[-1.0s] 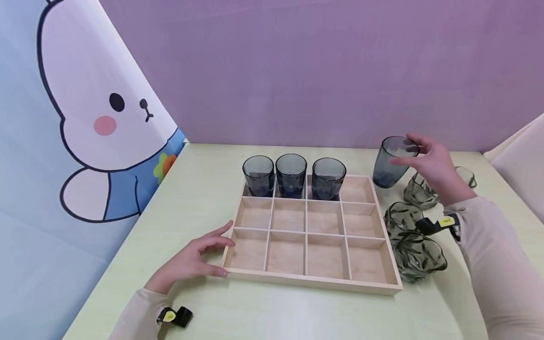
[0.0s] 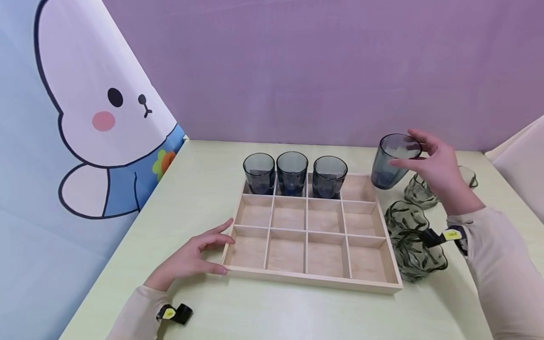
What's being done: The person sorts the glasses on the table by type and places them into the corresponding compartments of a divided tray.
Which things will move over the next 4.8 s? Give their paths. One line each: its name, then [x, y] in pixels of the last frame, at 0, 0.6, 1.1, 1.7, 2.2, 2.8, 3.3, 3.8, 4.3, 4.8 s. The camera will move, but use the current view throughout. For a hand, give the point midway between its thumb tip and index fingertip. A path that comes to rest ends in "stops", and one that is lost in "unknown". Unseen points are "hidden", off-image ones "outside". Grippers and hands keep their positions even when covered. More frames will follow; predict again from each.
tall blue-gray glass: [394, 161] [379, 166] [367, 173] [364, 179] stops
right hand: [397, 144] [383, 151] [367, 160] [361, 168] [364, 170] [367, 170] [389, 172] [418, 190] [435, 226] [435, 244]

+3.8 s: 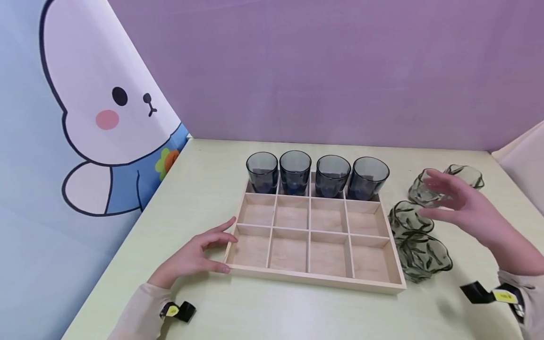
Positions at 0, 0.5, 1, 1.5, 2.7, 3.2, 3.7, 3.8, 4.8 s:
short twisted green glass: [424, 258] [424, 258] [424, 258] [424, 258] [425, 261] [427, 242] [405, 222] [397, 219] [340, 217]
right hand: [424, 190] [441, 227] [440, 245] [429, 253] [432, 258] [441, 245] [414, 223] [407, 220] [346, 217]

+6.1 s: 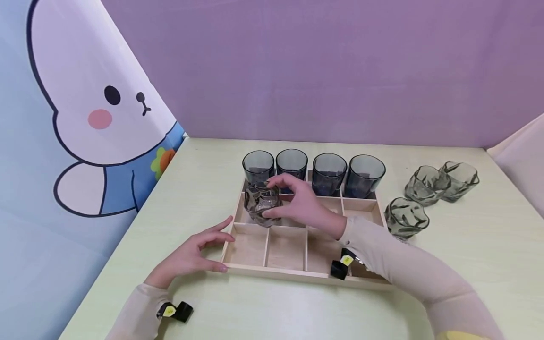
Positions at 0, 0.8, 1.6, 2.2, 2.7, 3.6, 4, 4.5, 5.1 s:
short twisted green glass: [263, 205] [250, 203] [253, 207] stops
right hand: [265, 201] [251, 199] [255, 203] [275, 197] [299, 199] [350, 208] [377, 209] [402, 204] [404, 215]

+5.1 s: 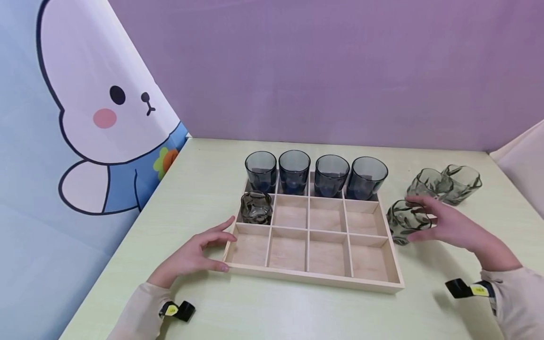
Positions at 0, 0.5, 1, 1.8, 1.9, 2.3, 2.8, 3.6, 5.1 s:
short twisted green glass: [408, 221] [408, 221] [409, 218] [413, 210] [411, 211] [397, 207] [370, 209] [331, 210] [293, 208]
right hand: [407, 217] [406, 217] [408, 212] [414, 205] [412, 205] [397, 204] [367, 203] [328, 204] [290, 204]

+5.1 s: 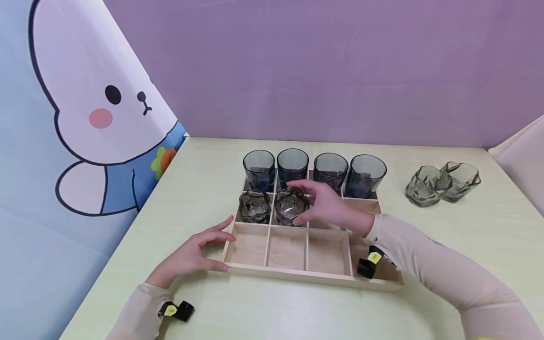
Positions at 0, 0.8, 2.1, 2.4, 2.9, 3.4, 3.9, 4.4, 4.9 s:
right hand: [289, 203] [289, 207] [327, 204] [343, 208] [379, 214] [416, 212] [436, 193] [445, 187] [437, 182]

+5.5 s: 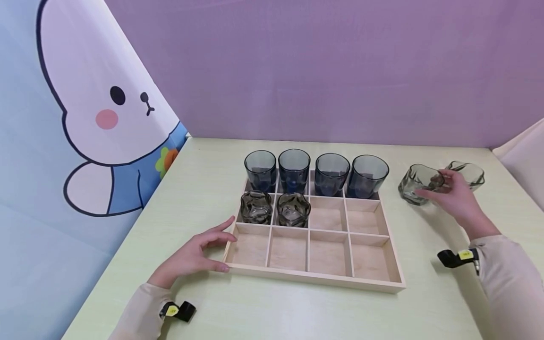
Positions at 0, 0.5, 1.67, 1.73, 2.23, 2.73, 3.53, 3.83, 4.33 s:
short twisted green glass: [421, 184] [419, 186] [416, 193] [415, 194] [410, 196] [400, 201] [365, 208] [351, 210] [339, 212]
right hand: [427, 180] [423, 184] [421, 192] [420, 193] [418, 195] [409, 201] [370, 206] [356, 209] [343, 210]

